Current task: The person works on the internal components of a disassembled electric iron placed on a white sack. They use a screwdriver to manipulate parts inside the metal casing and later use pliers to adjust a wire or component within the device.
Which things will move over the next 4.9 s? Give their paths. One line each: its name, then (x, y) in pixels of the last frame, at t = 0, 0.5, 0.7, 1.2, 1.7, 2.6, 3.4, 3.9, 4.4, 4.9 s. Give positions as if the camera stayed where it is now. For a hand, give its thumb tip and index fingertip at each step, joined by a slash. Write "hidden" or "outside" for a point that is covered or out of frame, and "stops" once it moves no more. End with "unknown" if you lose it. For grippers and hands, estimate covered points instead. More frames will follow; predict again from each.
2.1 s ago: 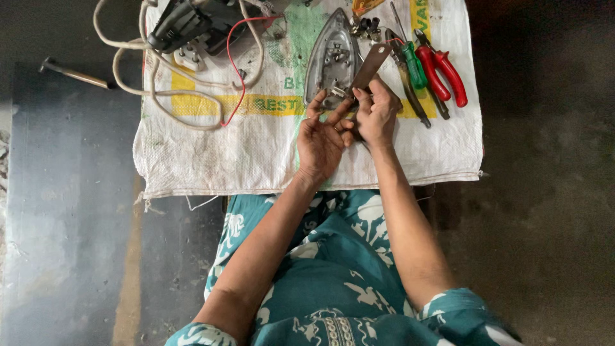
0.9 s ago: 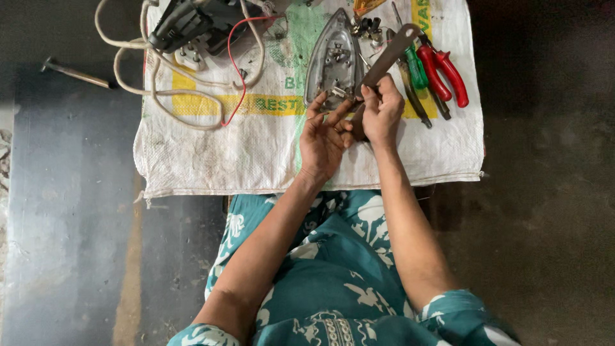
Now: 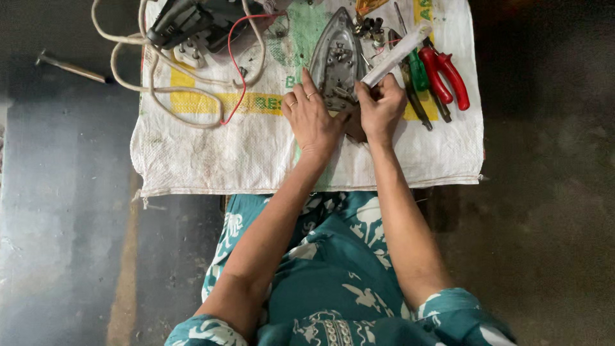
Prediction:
flat metal file blade: (394, 57) (401, 67) (400, 59) (400, 63) (401, 65) (404, 66) (406, 66) (405, 63) (402, 62) (400, 65)
left hand: (350, 114)/(299, 69) (350, 117)/(320, 89) (351, 116)/(321, 89) (352, 116)/(317, 98) (350, 115)/(314, 99) stops
right hand: (358, 83)/(369, 85) (363, 84)/(373, 89) (362, 83)/(372, 84) (359, 87)/(368, 87) (361, 87)/(370, 94) stops

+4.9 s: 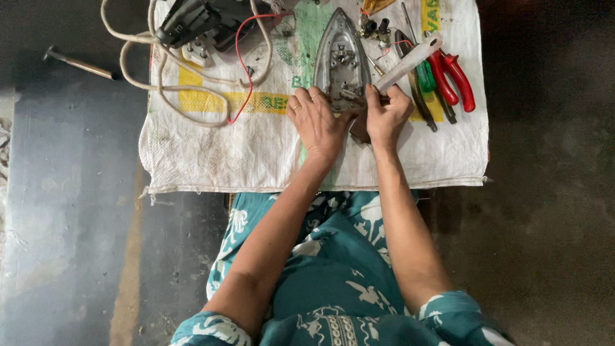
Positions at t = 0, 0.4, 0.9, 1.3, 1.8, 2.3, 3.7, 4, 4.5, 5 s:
flat metal file blade: (406, 65) (413, 65) (413, 68) (393, 76) (392, 79) (394, 66) stops
brown sandpaper piece: (360, 128) (360, 128) (360, 128) (360, 128) (360, 128) (371, 124) (380, 89) stops
left hand: (355, 114)/(316, 95) (356, 113)/(317, 95) (354, 113)/(318, 97) (339, 109)/(322, 86) (351, 121)/(345, 112) (340, 114)/(343, 102) (314, 107)/(345, 107) (315, 105)/(345, 108) stops
right hand: (369, 84)/(372, 94) (372, 85)/(375, 92) (373, 87)/(374, 93) (390, 104)/(397, 106) (363, 124)/(386, 107) (364, 127)/(388, 105) (371, 90)/(380, 83) stops

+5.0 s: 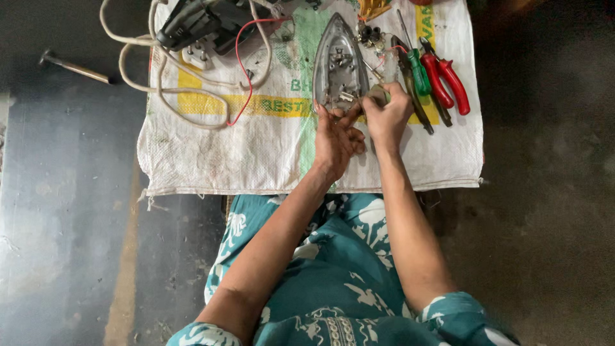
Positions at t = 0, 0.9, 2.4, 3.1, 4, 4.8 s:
left hand: (315, 108)/(342, 115) (313, 105)/(342, 113) (314, 104)/(342, 112) (311, 103)/(341, 110) (341, 114)/(343, 122) (340, 125)/(314, 98)
right hand: (368, 96)/(374, 90) (366, 104)/(372, 98) (365, 91)/(366, 80) (364, 91)/(371, 80) (382, 93)/(398, 75) (345, 85)/(345, 64)

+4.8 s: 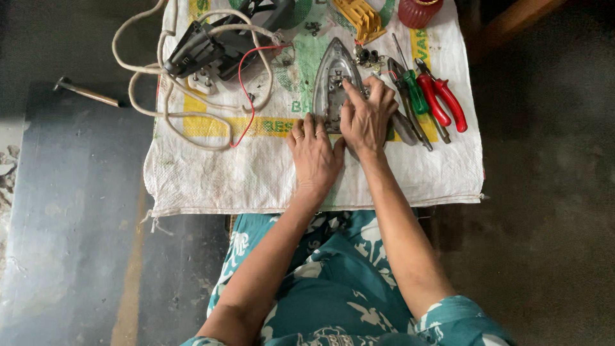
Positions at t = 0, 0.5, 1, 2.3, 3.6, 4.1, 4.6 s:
right hand: (346, 103)/(346, 82) (349, 104)/(347, 84) (350, 105)/(347, 85) (351, 104)/(346, 84) (351, 103)/(345, 85) (356, 101)/(353, 82) (380, 128)/(391, 112)

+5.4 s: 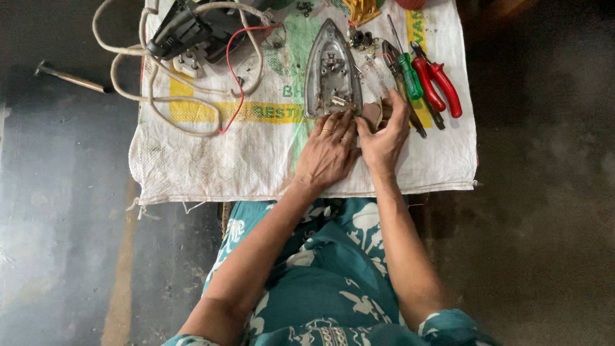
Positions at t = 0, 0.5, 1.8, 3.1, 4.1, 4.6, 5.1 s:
brown sandpaper piece: (372, 114) (371, 100) (372, 103) (363, 124) (380, 121) (381, 100) (377, 99)
left hand: (359, 151)/(353, 118) (362, 147)/(356, 120) (358, 143)/(357, 124) (349, 123)/(344, 108) (362, 122)/(361, 115) (365, 141)/(357, 128) (365, 139)/(360, 116)
right hand: (359, 118)/(393, 94) (359, 99)/(371, 95) (358, 104)/(371, 98) (378, 112)/(390, 96) (370, 111)/(378, 104) (366, 96)/(369, 94) (359, 98)/(370, 98)

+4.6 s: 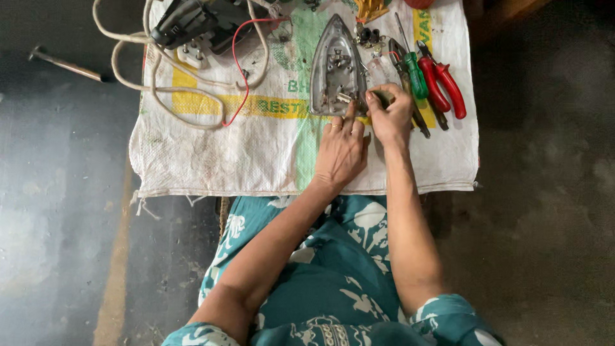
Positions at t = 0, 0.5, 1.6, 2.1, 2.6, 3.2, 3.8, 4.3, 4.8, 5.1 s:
left hand: (365, 139)/(356, 126) (365, 137)/(361, 114) (366, 141)/(358, 119) stops

